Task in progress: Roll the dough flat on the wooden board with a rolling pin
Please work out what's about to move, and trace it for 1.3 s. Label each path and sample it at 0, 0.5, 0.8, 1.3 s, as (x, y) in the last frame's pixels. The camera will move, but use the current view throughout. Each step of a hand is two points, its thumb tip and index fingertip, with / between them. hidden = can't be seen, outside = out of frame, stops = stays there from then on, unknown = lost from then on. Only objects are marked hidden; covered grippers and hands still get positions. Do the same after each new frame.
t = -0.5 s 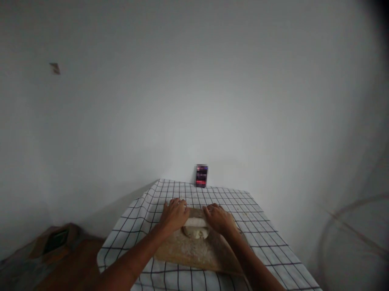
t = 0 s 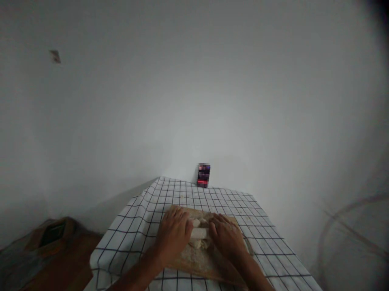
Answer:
wooden rolling pin: (199, 233) (197, 222) (200, 235) (200, 227)
left hand: (189, 220)/(191, 217) (189, 207)/(187, 205) (191, 220)/(192, 214) (190, 213)/(190, 212)
right hand: (212, 224)/(208, 226) (208, 208)/(206, 215) (209, 235)/(203, 228) (211, 221)/(207, 222)

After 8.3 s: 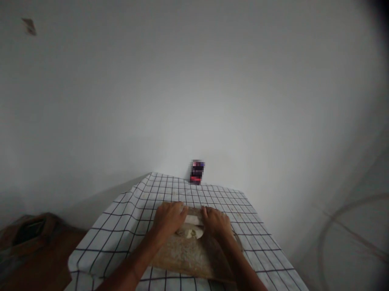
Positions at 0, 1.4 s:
left hand: (185, 206)/(183, 211) (181, 224)/(171, 195)

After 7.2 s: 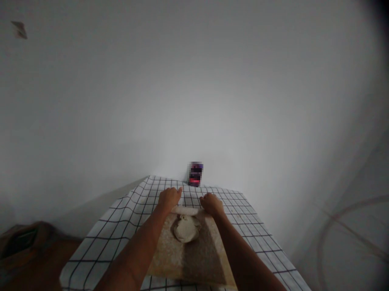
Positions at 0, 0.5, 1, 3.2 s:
wooden rolling pin: (189, 211) (188, 211) (188, 213) (186, 232)
right hand: (202, 198)/(204, 202) (201, 202)/(202, 204) (201, 203)/(202, 205) (205, 226)/(203, 231)

